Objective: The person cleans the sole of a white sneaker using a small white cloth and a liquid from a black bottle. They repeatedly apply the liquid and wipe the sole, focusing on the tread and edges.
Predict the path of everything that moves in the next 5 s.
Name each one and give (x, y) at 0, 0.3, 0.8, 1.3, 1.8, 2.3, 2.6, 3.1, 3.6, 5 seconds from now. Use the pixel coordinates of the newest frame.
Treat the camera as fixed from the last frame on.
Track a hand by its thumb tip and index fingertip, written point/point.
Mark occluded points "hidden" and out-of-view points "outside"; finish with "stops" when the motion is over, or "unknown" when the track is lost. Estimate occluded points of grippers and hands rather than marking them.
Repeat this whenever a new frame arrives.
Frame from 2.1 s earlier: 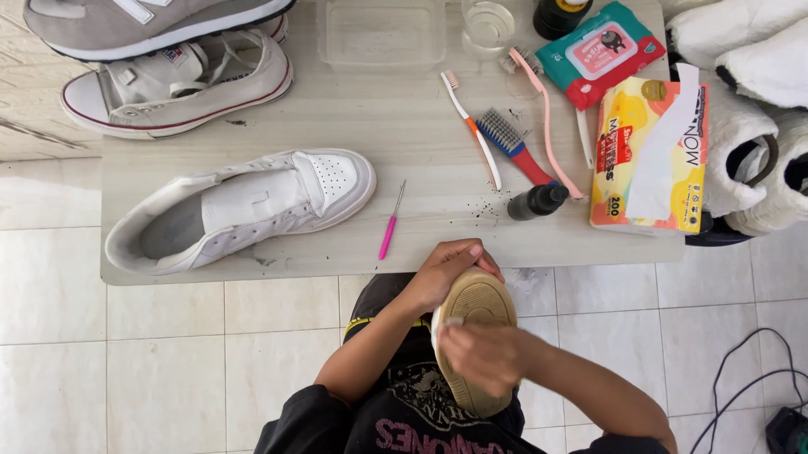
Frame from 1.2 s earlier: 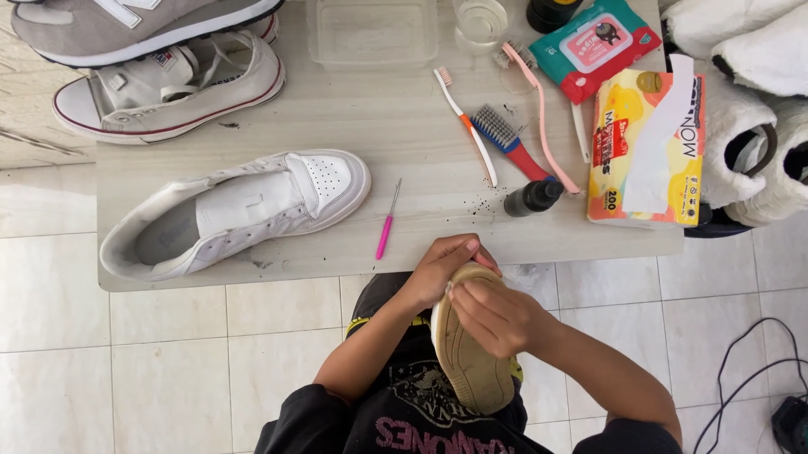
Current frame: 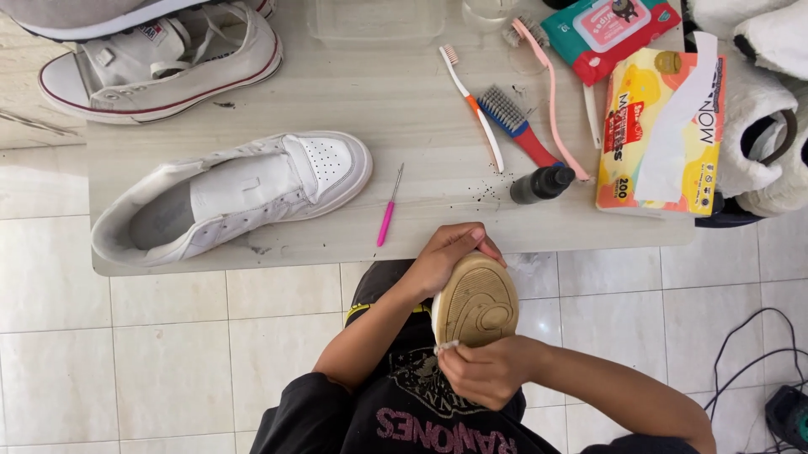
white sneaker with tan sole: (476, 323) (476, 323) (476, 323) (478, 323) (478, 325) (478, 325) (475, 325) (477, 327) (478, 323) (432, 362)
small white cloth: (447, 346) (448, 335) (451, 341) (452, 329) (454, 339) (453, 335) (449, 345) (451, 359) (454, 352) (535, 355)
left hand: (484, 228)/(493, 260) (484, 227)/(493, 259) (484, 227)/(494, 259) (486, 228)/(497, 260) (486, 230)/(495, 261) (483, 228)/(493, 260) (480, 228)/(490, 260) (484, 227)/(496, 260) (486, 227)/(497, 260) (356, 387)/(398, 325)
right hand: (436, 360)/(445, 359) (438, 345)/(442, 352) (446, 364)/(447, 357) (448, 351)/(462, 355) (450, 363)/(447, 355) (446, 352)/(444, 350) (442, 352)/(446, 355) (444, 371)/(449, 372) (447, 366)/(451, 363) (526, 348)/(538, 354)

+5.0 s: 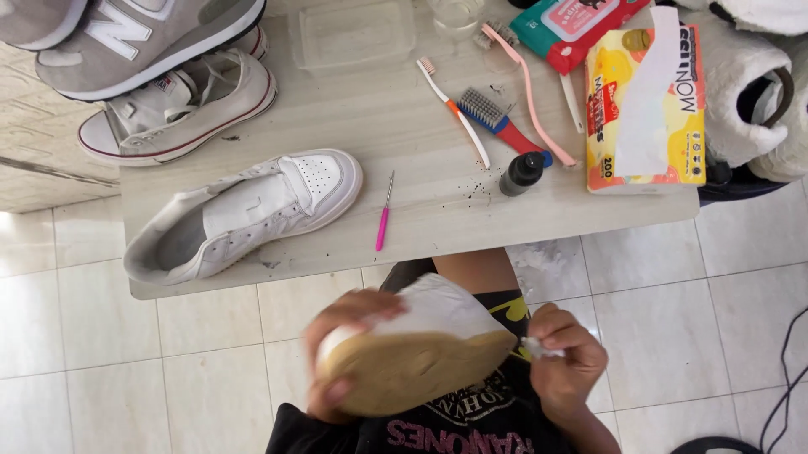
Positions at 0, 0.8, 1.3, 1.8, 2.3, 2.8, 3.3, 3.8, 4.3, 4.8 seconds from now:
white sneaker with tan sole: (417, 353) (382, 272) (386, 269) (386, 268) (390, 274) (398, 283) (398, 279) (405, 286) (411, 293) (422, 301)
small white cloth: (540, 348) (437, 289) (411, 325) (426, 303) (430, 301) (393, 363) (396, 366) (378, 393) (407, 346) (409, 359)
left hand: (345, 379)/(384, 321) (294, 381)/(273, 332) (295, 375)/(271, 329) (302, 376)/(274, 330) (314, 379)/(281, 334) (296, 394)/(298, 335) (281, 388)/(297, 338) (289, 401)/(311, 344) (319, 400)/(337, 346) (347, 402)/(367, 349)
right hand: (533, 342)/(542, 346) (446, 292)/(430, 298) (414, 320)/(404, 328) (430, 311)/(416, 315) (428, 319)/(425, 322) (395, 372)/(397, 374) (409, 391)/(401, 386) (373, 402)/(379, 404) (407, 372)/(407, 364) (394, 301)/(391, 300)

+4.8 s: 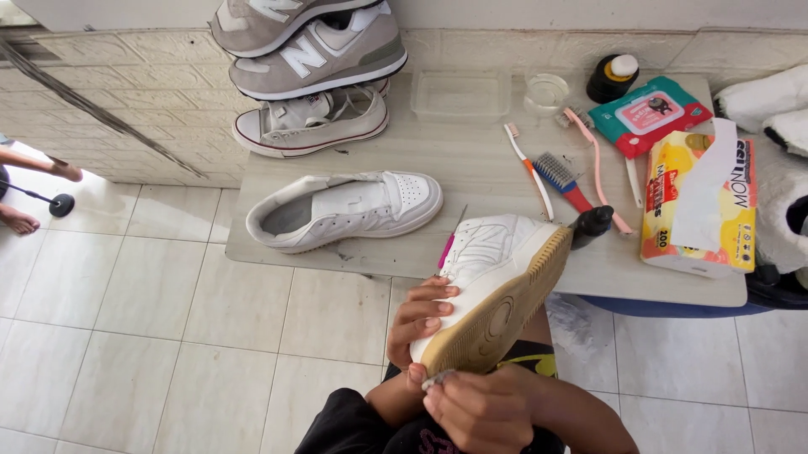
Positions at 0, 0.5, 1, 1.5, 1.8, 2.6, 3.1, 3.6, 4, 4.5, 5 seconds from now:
white sneaker with tan sole: (492, 293) (492, 294) (491, 293) (492, 296) (487, 295) (437, 315) (475, 351) (490, 364) stops
small white cloth: (437, 380) (441, 369) (444, 349) hidden hidden (579, 292) (540, 322) (542, 269) (545, 261) (538, 262) (535, 267)
small black spray bottle: (590, 226) (590, 226) (590, 226) (590, 226) (590, 226) (590, 226) (590, 226) (590, 226) (590, 226) (559, 278) (552, 286)
left hand: (410, 364)/(436, 323) (410, 369)/(434, 329) (408, 368)/(433, 328) (403, 371)/(427, 330) (399, 367)/(421, 328) (310, 323)/(346, 297) (468, 238)/(503, 264) (489, 276)/(543, 286) (480, 273)/(540, 269) (486, 281)/(534, 274) (488, 286)/(533, 280)
right hand: (434, 321)/(433, 319) (426, 376)/(441, 382) (426, 378)/(438, 375) (466, 342)/(461, 333) (485, 313)/(472, 310) (589, 295)/(595, 296) (550, 320)/(549, 312) (556, 272)/(555, 271) (572, 234)/(624, 215) (551, 281)/(555, 252) (540, 285)/(544, 258)

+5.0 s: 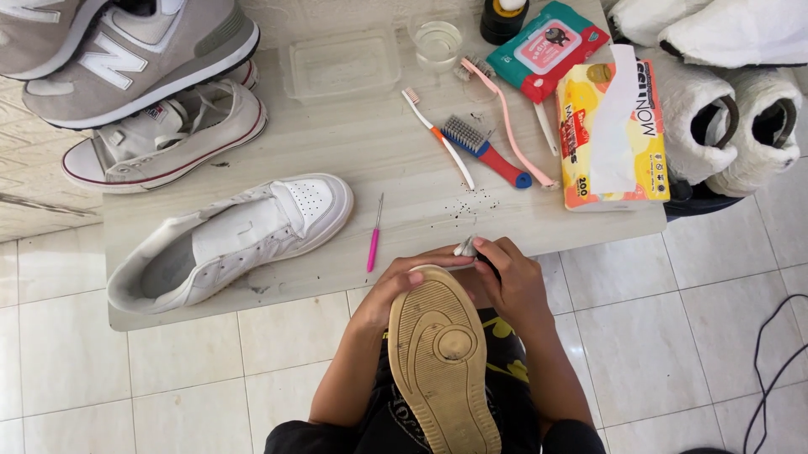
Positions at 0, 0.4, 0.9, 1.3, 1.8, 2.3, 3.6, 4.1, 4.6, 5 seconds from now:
small white cloth: (466, 248) (471, 250) (466, 251) (475, 260) (471, 265) (515, 299) (490, 348) (479, 369) (491, 343) (495, 346)
small black spray bottle: (487, 262) (492, 264) (489, 265) (514, 205) (501, 190) stops
left hand: (422, 284)/(468, 261) (422, 284)/(469, 261) (417, 284)/(467, 263) (415, 290)/(471, 273) (406, 292)/(468, 282) (425, 255)/(473, 261) (462, 261)/(490, 288) (463, 261)/(489, 286) (468, 261)/(499, 277) (470, 258)/(501, 275)
right hand: (477, 262)/(474, 233) (480, 264)/(481, 240) (480, 263)/(483, 242) (511, 212)/(542, 178) (500, 274)/(530, 221) (503, 305)/(520, 301) (489, 370)/(483, 364) (476, 372)/(482, 372) (491, 341)/(488, 349) (490, 341)/(490, 350)

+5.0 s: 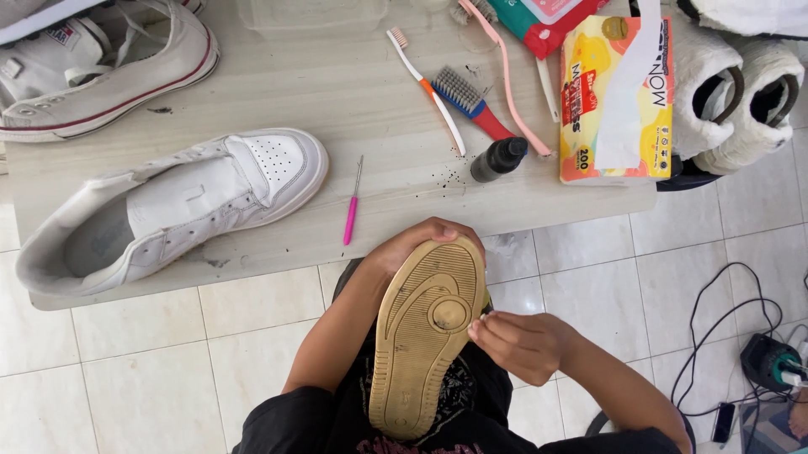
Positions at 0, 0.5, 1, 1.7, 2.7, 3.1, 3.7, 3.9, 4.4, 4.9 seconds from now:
white sneaker with tan sole: (423, 335) (422, 333) (423, 334) (426, 335) (427, 336) (424, 341) (449, 308) (466, 316) (454, 317) (435, 333)
small white cloth: (476, 324) (467, 333) (458, 343) (465, 333) (454, 346) (452, 388) (568, 266) (584, 254) (509, 241) (485, 263)
left hand: (456, 233)/(488, 252) (454, 228)/(484, 249) (452, 234)/(477, 261) (455, 235)/(478, 259) (455, 234)/(477, 258) (440, 235)/(471, 264) (316, 328)/(364, 302) (345, 351)/(380, 326) (407, 343)/(410, 276) (412, 320)/(461, 236)
right hand: (471, 319)/(471, 328) (478, 293)/(476, 295) (463, 351)/(463, 353) (456, 355)/(460, 359) (450, 370)/(466, 382) (465, 394)/(467, 397) (550, 269)/(560, 271) (580, 248)/(589, 254) (506, 241)/(511, 238) (486, 259)/(492, 259)

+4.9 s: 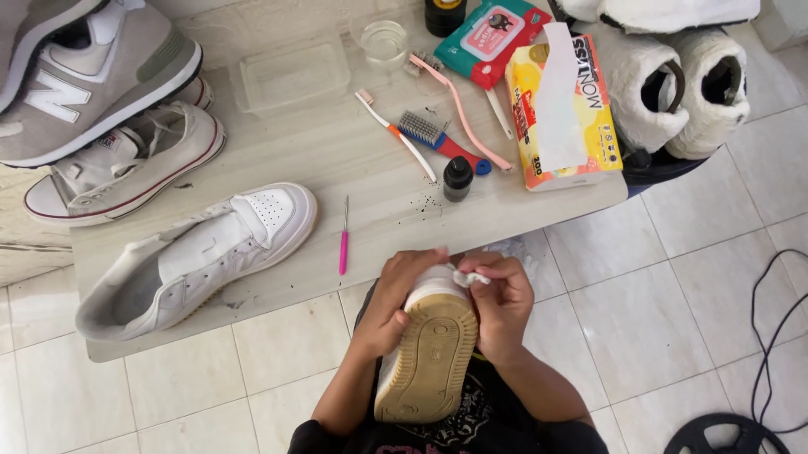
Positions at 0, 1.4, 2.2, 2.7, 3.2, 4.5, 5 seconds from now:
white sneaker with tan sole: (429, 347) (407, 357) (419, 356) (423, 355) (417, 356) (414, 355) (410, 354)
small white cloth: (470, 277) (414, 230) (434, 234) (442, 236) (436, 239) (436, 238) (429, 240)
small black spray bottle: (457, 179) (463, 226) (465, 257) (469, 261) (464, 263) stops
left hand: (398, 333)/(442, 256) (405, 312)/(423, 247) (422, 315)/(438, 249) (429, 315)/(446, 251) (421, 316)/(439, 252) (418, 315)/(438, 251) (414, 317)/(432, 251)
right hand: (469, 273)/(476, 273) (439, 226)/(453, 212) (447, 251)/(444, 239) (451, 253)/(455, 243) (445, 256)/(451, 246) stops

